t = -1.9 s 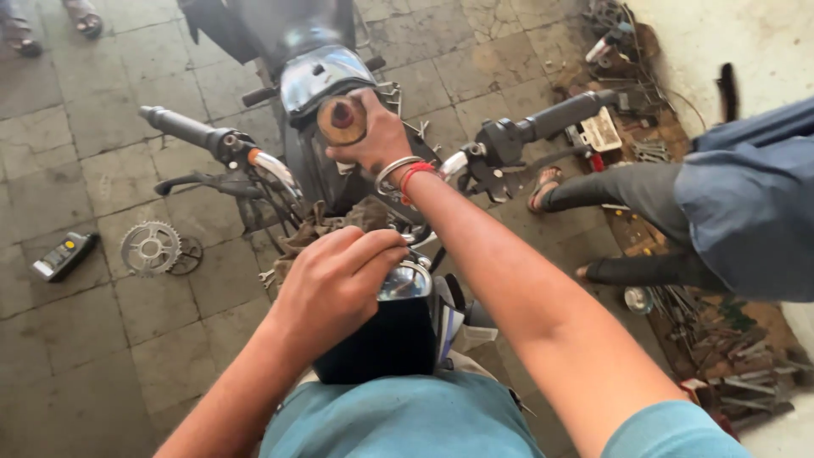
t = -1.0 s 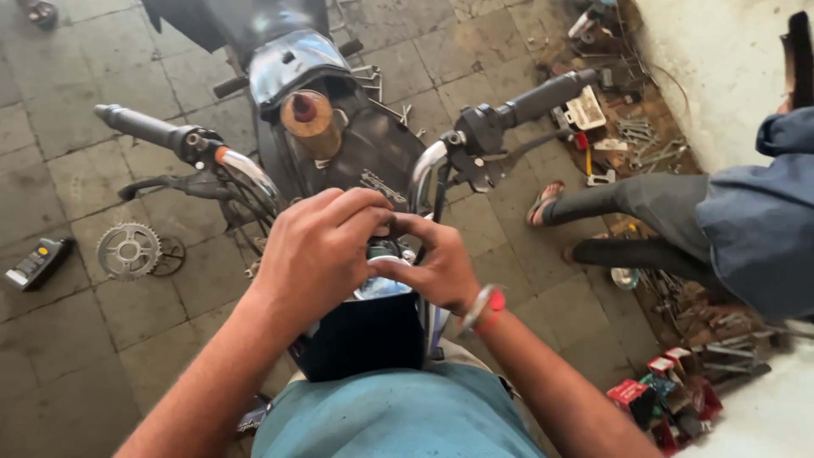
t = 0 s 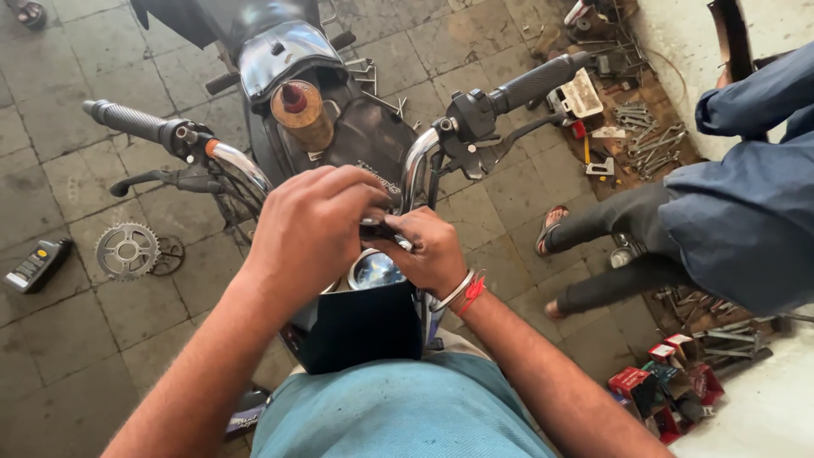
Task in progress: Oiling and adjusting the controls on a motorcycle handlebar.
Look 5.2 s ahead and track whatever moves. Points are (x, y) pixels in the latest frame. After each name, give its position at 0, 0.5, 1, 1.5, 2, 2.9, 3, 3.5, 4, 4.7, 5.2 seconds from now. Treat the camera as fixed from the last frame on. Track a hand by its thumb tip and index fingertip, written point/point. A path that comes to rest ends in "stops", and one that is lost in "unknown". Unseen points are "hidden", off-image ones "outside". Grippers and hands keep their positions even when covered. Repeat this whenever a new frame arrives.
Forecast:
left hand: (361, 216)/(374, 203) (350, 197)/(357, 189) (355, 189)/(362, 181) (353, 196)/(358, 185) (360, 188)/(363, 176) (357, 182)/(363, 173) (359, 185)/(366, 174) (357, 185)/(366, 173) (362, 183)/(372, 172) (351, 191)/(357, 179) (332, 210)/(333, 196)
right hand: (373, 247)/(383, 222) (360, 242)/(371, 219) (364, 242)/(371, 219) (365, 245)/(372, 219) (366, 242)/(373, 219) (367, 239)/(374, 217) (367, 239)/(374, 217) (367, 239)/(371, 216) (368, 241)/(375, 219) (370, 239)/(377, 210) (296, 140)/(323, 74)

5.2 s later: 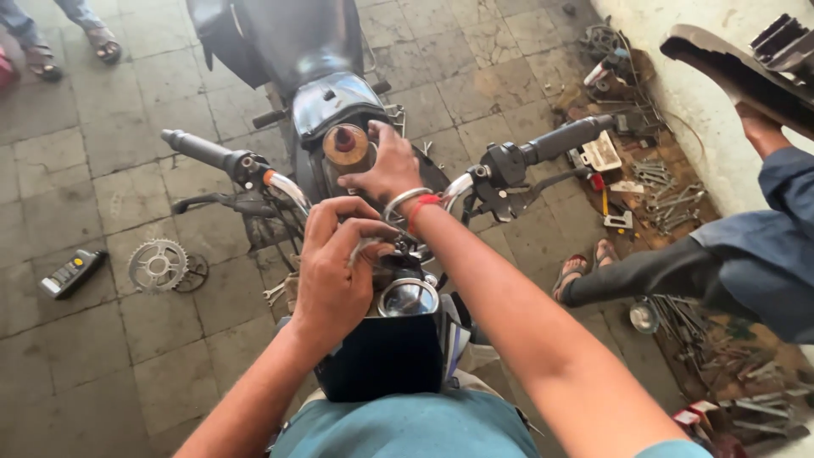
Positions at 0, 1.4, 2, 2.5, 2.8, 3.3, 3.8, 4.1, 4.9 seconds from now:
oil squeeze bottle with red nozzle: (348, 150) (476, 237) (483, 242) (492, 247) (493, 249) (520, 267) (533, 290) (532, 292) (537, 287)
left hand: (380, 246)/(383, 233) (396, 232)/(404, 218) (402, 232)/(411, 220) (403, 237)/(415, 226) (403, 235)/(416, 225) (404, 227)/(412, 220) (412, 228)/(426, 221) (416, 224)/(431, 219) (420, 222)/(429, 216)
right hand: (341, 178)/(372, 122) (465, 259)/(475, 202) (480, 256)/(478, 203) (479, 259)/(483, 208) (474, 261)/(485, 211) (498, 284)/(518, 234) (499, 312)/(529, 260) (495, 311)/(528, 260) (497, 308)/(535, 259)

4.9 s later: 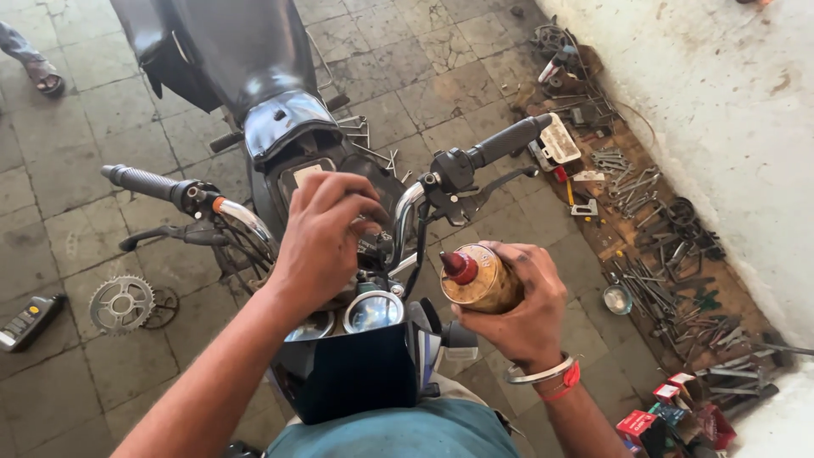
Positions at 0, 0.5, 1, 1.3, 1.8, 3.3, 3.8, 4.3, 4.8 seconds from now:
left hand: (370, 228)/(378, 221) (373, 227)/(378, 220) (371, 225)/(381, 218) (375, 221)/(385, 212) (368, 221)/(379, 215) (372, 214)/(382, 205) (383, 213)/(388, 205) (387, 218)/(391, 211) (389, 225)/(393, 216)
right hand: (457, 303)/(486, 250) (460, 295)/(497, 245) stops

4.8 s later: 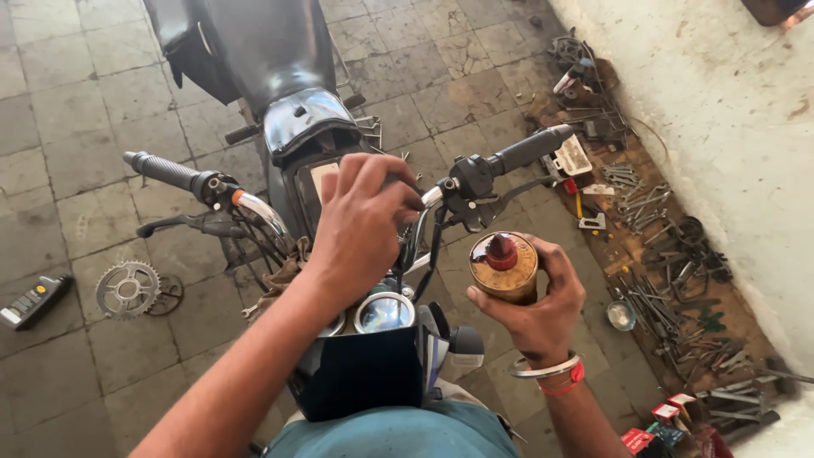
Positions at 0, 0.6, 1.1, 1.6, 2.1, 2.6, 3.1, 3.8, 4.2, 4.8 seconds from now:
oil squeeze bottle with red nozzle: (504, 266) (465, 164) (318, 150) (327, 156) stops
left hand: (409, 217)/(414, 209) (398, 251)/(406, 242) (364, 270)/(378, 256) (361, 245)/(367, 233) (378, 226)/(387, 220) (376, 234)/(389, 225) (378, 232)/(390, 223) (383, 234)/(391, 227) (381, 235)/(389, 230) (392, 236)/(396, 228)
right hand: (472, 286)/(516, 240) (428, 180)/(474, 125) (299, 172)/(330, 127) (372, 176)/(375, 146) (386, 264)/(380, 253) stops

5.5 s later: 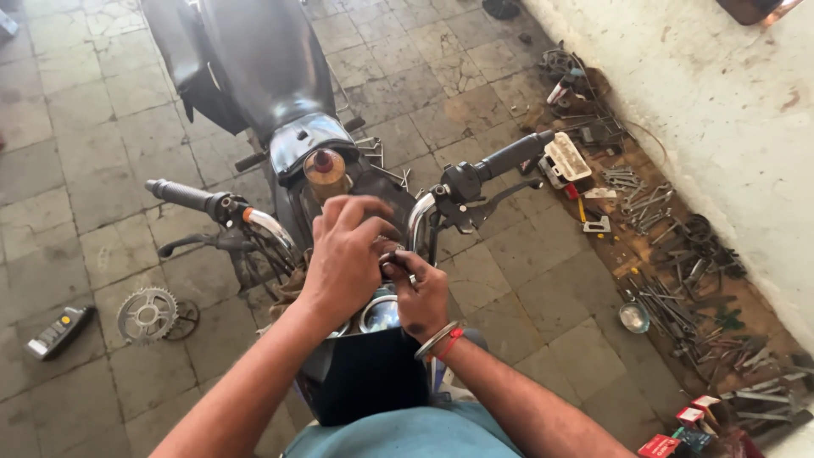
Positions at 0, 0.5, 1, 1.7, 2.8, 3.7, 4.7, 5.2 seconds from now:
dirty brown rag: (291, 288) (291, 288) (291, 288) (291, 288) (291, 288) (291, 288) (291, 288) (352, 272)
left hand: (386, 242)/(393, 233) (385, 238)/(388, 230) (387, 240)/(392, 232) (389, 239)/(394, 232) (372, 242)/(379, 230) (387, 241)/(389, 231) (356, 233)/(340, 210) (335, 278)/(327, 273)
right hand: (391, 266)/(387, 258) (389, 267)/(385, 259) (391, 266)/(386, 258) (392, 265)/(389, 256) (387, 268)/(384, 260) (389, 265)/(387, 255) (392, 260)/(389, 254) (426, 259)/(428, 248)

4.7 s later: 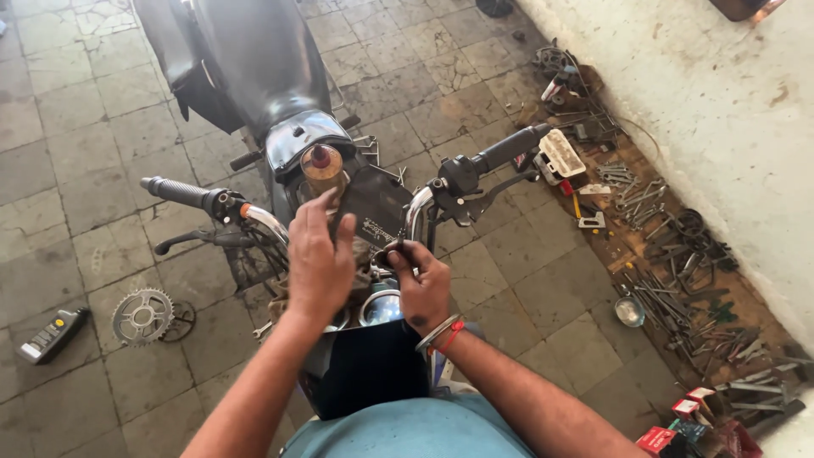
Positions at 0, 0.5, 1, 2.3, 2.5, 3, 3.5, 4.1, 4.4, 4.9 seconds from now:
dirty brown rag: (354, 274) (353, 264) (380, 294) (399, 331) (416, 327) (400, 331) (418, 346) (367, 346) (365, 338) (354, 294)
left hand: (357, 224)/(341, 201) (336, 271)/(328, 266) (359, 292)/(373, 288) (331, 340)/(392, 320) (356, 355)/(411, 349) (415, 360)/(414, 338) (406, 375)/(411, 351) (402, 372)/(392, 338) (397, 366)/(386, 337) (332, 310)/(324, 282)
right hand: (393, 252)/(389, 247) (426, 250)/(428, 240) (368, 313)/(371, 273) (387, 340)/(399, 309) (409, 334)/(427, 287) (414, 364)/(395, 295) (502, 294)/(449, 282) (383, 389)/(369, 343) (373, 369)/(370, 334) (381, 317)/(381, 289)

